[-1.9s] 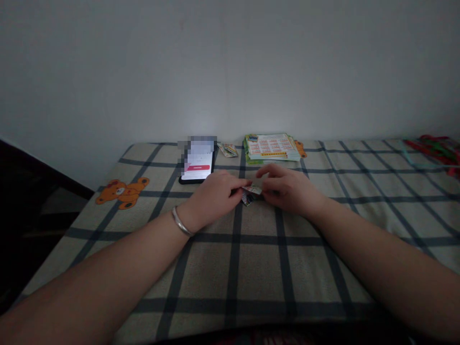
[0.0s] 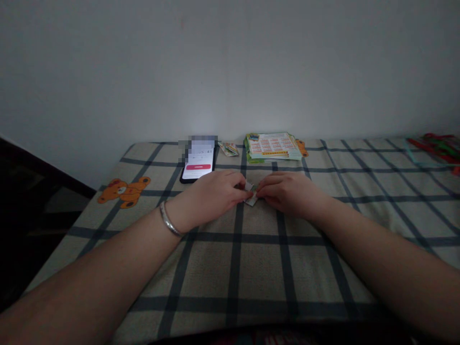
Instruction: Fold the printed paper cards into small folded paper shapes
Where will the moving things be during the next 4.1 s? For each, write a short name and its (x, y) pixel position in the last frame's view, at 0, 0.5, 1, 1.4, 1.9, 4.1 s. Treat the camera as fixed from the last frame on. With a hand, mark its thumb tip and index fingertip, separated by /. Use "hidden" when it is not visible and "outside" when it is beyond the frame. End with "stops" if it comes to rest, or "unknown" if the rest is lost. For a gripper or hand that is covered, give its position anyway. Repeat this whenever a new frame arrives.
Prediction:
left hand: (247, 197)/(248, 195) (242, 199)/(248, 197) (241, 199)/(249, 197) (243, 200)/(244, 200) (239, 204)/(245, 198) unknown
right hand: (266, 196)/(259, 199) (266, 197)/(258, 198) (262, 195)/(250, 189) (261, 195)/(251, 191) (260, 193)/(248, 187) (259, 199)/(255, 195)

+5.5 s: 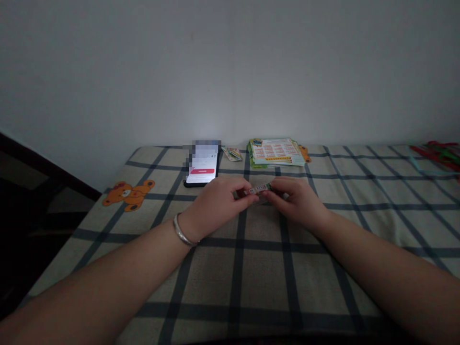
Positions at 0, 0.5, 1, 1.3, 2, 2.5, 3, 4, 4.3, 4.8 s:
small folded printed paper: (260, 190) (257, 188) (252, 186) (254, 187) (258, 184) (261, 187) (261, 191) (255, 203) stops
left hand: (255, 197)/(251, 199) (252, 184)/(249, 195) (256, 198)/(256, 200) (256, 199)/(256, 200) (255, 195)/(254, 198) (251, 195)/(249, 199) (254, 193)/(255, 196) (250, 210)/(244, 210) (250, 208)/(241, 209) (248, 204)/(241, 207)
right hand: (264, 193)/(276, 205) (262, 191)/(266, 201) (261, 192)/(261, 200) (262, 195)/(261, 200) (267, 187)/(272, 192) (264, 190)/(267, 193) (264, 196)/(264, 199) (264, 213)/(261, 211) stops

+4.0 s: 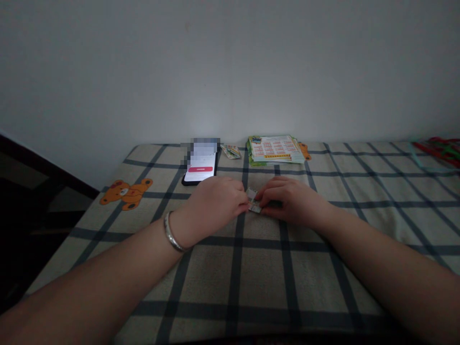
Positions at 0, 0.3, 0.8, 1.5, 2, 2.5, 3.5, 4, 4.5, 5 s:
left hand: (249, 208)/(242, 208) (248, 206)/(240, 207) (247, 202)/(240, 205) (247, 203)/(241, 205) (246, 201)/(242, 203) (247, 202)/(242, 204) (252, 201)/(243, 207) (251, 201)/(248, 199) (250, 202)/(249, 198) (250, 200)/(245, 202)
right hand: (262, 211)/(260, 209) (262, 212)/(259, 209) (263, 209)/(262, 209) (262, 207)/(263, 207) (266, 203)/(265, 205) (273, 201)/(275, 203) (265, 198)/(275, 202) (265, 201)/(260, 200) (264, 200)/(257, 197) (270, 201)/(273, 203)

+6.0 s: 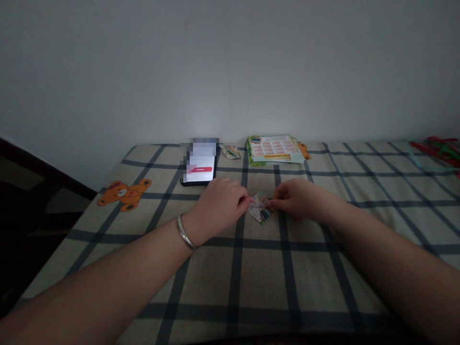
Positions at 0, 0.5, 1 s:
left hand: (251, 199)/(242, 205) (251, 200)/(251, 192) (249, 200)/(255, 184)
right hand: (268, 204)/(277, 211) (267, 201)/(268, 201) (265, 200)/(258, 199)

